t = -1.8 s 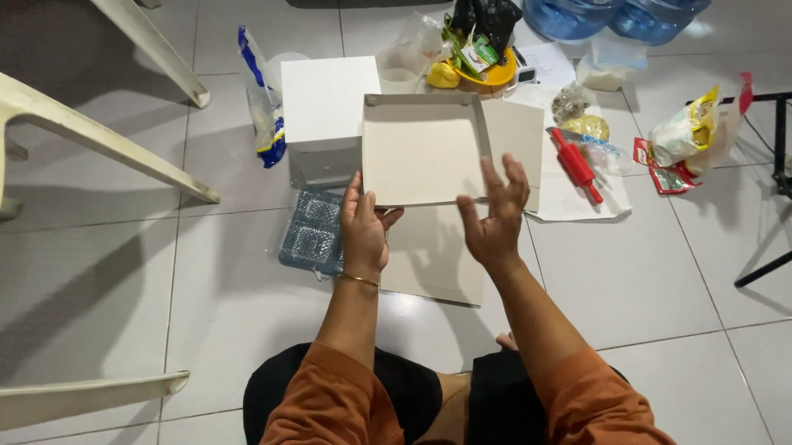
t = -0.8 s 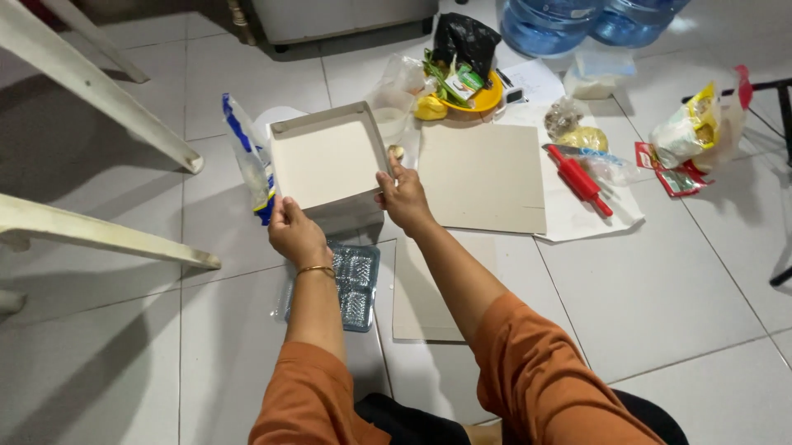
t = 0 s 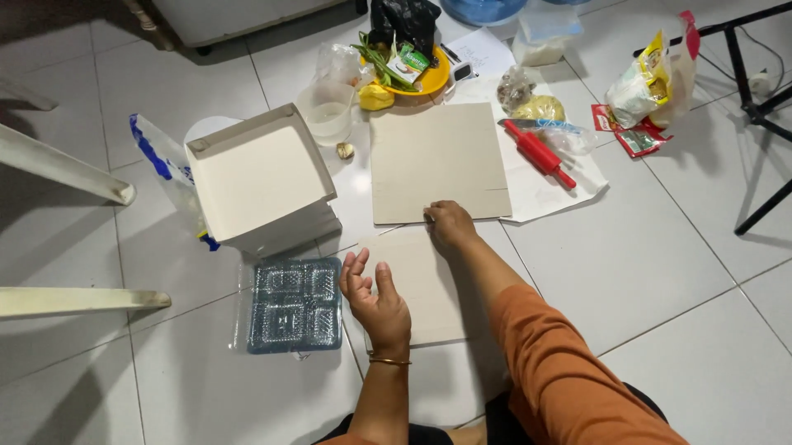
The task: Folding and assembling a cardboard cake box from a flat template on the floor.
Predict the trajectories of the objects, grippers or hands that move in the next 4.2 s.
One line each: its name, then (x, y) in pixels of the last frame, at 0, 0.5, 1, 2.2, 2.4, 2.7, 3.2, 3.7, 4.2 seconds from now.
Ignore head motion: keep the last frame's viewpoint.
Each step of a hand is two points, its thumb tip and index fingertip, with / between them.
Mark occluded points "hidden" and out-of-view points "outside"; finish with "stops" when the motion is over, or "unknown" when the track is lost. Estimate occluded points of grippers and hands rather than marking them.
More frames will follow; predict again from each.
cardboard box template with holes: (438, 163) (436, 162) (436, 164) (437, 163) (434, 160) (440, 148) (457, 195) (486, 404) (464, 375)
left hand: (384, 265)/(368, 249) (388, 255)/(378, 241) (385, 256)/(375, 243) (383, 254)/(374, 242) (383, 254)/(374, 242) (382, 257)/(374, 244) (411, 271)/(393, 255) (412, 300)/(405, 296) (398, 313)/(392, 309)
right hand: (430, 226)/(430, 214) (432, 223)/(428, 217) (433, 222)/(432, 217) (436, 221)/(434, 217) (436, 217)/(435, 215) (454, 186)/(445, 181) (500, 187)/(493, 186) (458, 322)/(450, 320) (477, 312)/(468, 307)

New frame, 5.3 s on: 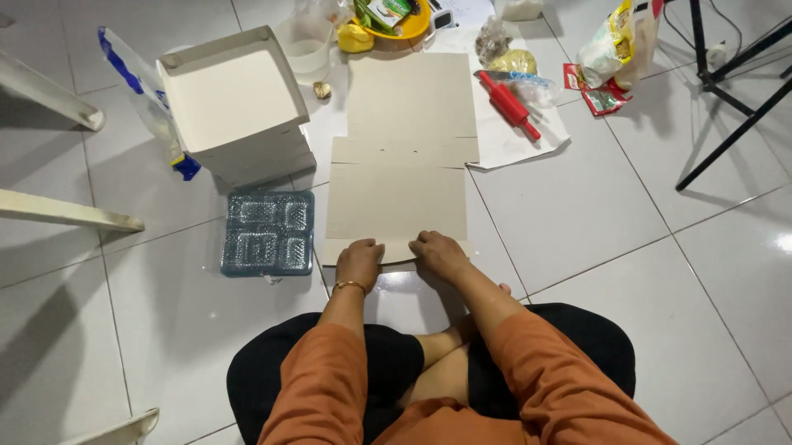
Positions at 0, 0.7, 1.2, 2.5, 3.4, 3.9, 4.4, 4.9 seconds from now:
left hand: (376, 265)/(384, 251) (377, 244)/(374, 242) (381, 243)/(373, 212) (392, 264)/(389, 232) (372, 263)/(365, 234) (371, 257)/(366, 233) (391, 244)/(390, 209) (403, 247)/(397, 207)
right hand: (418, 261)/(416, 251) (420, 243)/(419, 242) (424, 242)/(423, 215) (398, 273)/(408, 233) (416, 272)/(439, 232) (417, 274)/(438, 231) (412, 212)/(417, 193) (413, 176)/(421, 134)

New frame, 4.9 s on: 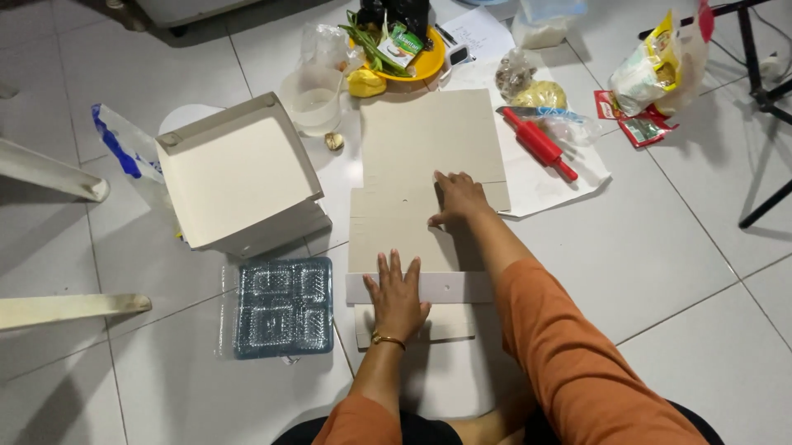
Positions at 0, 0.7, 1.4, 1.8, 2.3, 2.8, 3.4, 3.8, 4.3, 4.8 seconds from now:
cardboard box template with holes: (415, 242) (426, 230) (415, 249) (408, 251) (412, 258) (415, 254) (415, 253) (404, 258) (402, 262) (404, 267)
left hand: (425, 305)/(415, 260) (427, 307)/(420, 266) (406, 304)/(411, 278) (393, 298)/(403, 285) (400, 301)/(399, 296) (404, 286)/(396, 261) (411, 290)/(405, 267) (410, 307)/(402, 278) (413, 325)/(405, 297) (412, 338)/(394, 306)
right hand: (430, 221)/(435, 173) (464, 199)/(469, 190) (413, 303)/(413, 312) (426, 317)/(417, 284) (441, 288)/(438, 291) (438, 282)/(439, 265) (436, 278)/(429, 263) (417, 305)/(425, 274) (414, 320)/(411, 287) (425, 319)/(435, 280)

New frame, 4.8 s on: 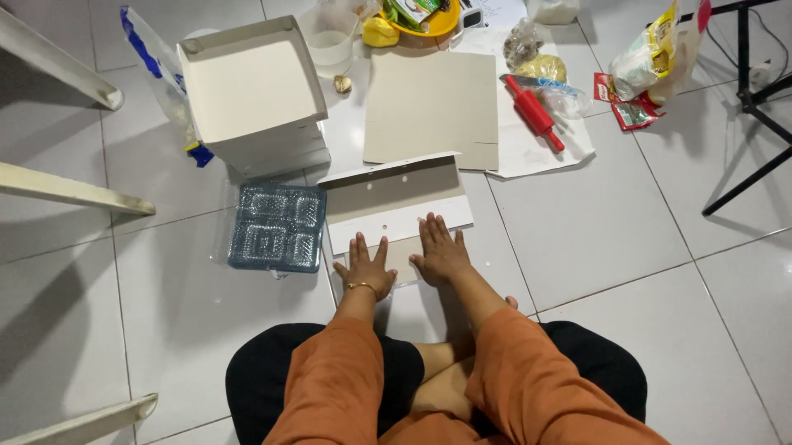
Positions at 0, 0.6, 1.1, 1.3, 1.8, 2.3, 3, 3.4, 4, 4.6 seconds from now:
cardboard box template with holes: (396, 204) (396, 203) (397, 199) (398, 200) (422, 188) (426, 192) (397, 183) (398, 192) (405, 184) (407, 181)
left hand: (394, 268)/(382, 240) (391, 263)/(384, 237) (396, 242)/(387, 203) (393, 240)/(387, 200) (421, 230)/(426, 217) (402, 219)/(392, 222) (381, 261)/(381, 205) (388, 245)/(396, 231) (395, 238)/(387, 220) (393, 224)/(377, 204)
right hand: (409, 252)/(422, 222) (412, 252)/(432, 220) (439, 224)/(463, 184) (457, 227)/(471, 187) (443, 264)/(440, 220) (465, 206)/(454, 205) (410, 232)/(401, 221) (411, 249)/(404, 231) (433, 237)/(437, 212) (422, 218)/(451, 181)

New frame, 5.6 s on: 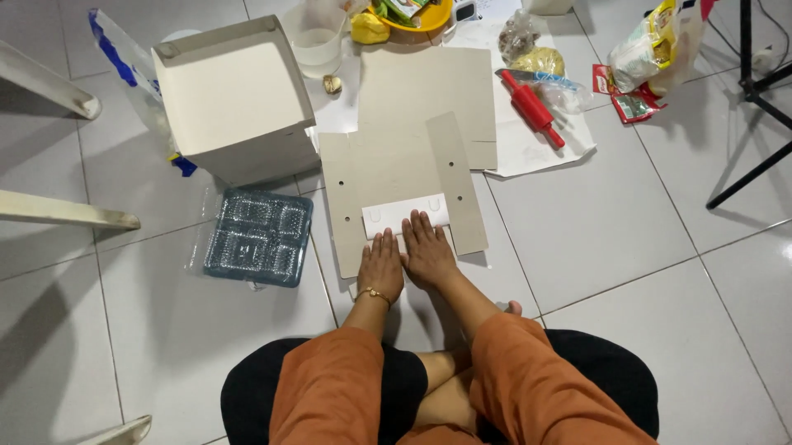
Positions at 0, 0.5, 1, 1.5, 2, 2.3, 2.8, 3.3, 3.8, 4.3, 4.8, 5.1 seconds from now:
cardboard box template with holes: (398, 188) (397, 189) (397, 189) (399, 181) (401, 176) (407, 152) (406, 170) (395, 200) (383, 214) stops
left hand: (394, 260)/(393, 237) (398, 262)/(393, 238) (386, 267)/(378, 236) (378, 250)/(369, 229) (350, 223)/(349, 208) (404, 202)/(379, 176) (407, 224)/(424, 212) (330, 235)/(338, 219) (374, 272)/(382, 243) (371, 257)/(364, 241) (373, 248)/(350, 225) (373, 250)/(360, 231)
right hand: (400, 252)/(407, 221) (400, 258)/(401, 230) (414, 252)/(427, 223) (418, 241)/(429, 214) (457, 216)/(459, 204) (441, 214)/(445, 205) (440, 215)/(460, 208) (419, 229)/(414, 231) (398, 258)/(397, 249) (418, 249)/(414, 234) (418, 239)/(426, 210) (416, 239)/(429, 208)

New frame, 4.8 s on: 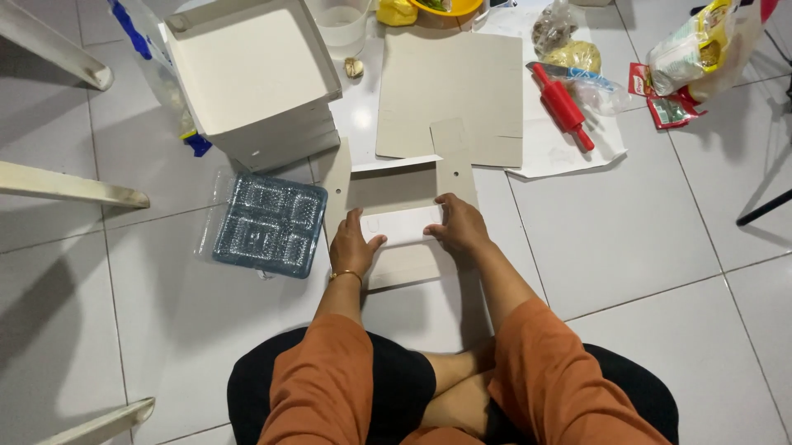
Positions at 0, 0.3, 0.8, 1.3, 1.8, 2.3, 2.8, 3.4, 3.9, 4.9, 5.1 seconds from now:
left hand: (382, 238)/(360, 213) (382, 240)/(370, 220) (390, 258)/(392, 235) (381, 266)/(382, 236) (371, 273)/(374, 238) (374, 271)/(376, 238) (378, 263)/(378, 235) (397, 238)/(387, 201) (437, 228)/(447, 209) (420, 201)/(412, 198) (419, 203)/(398, 188)
right hand: (429, 232)/(439, 202) (426, 232)/(442, 201) (402, 265)/(396, 231) (400, 266)/(410, 232) (411, 263)/(426, 228) (409, 266)/(426, 228) (404, 267)/(425, 224) (460, 225)/(471, 209) (451, 195)/(449, 185) (429, 209)/(427, 201) (431, 210)/(429, 205)

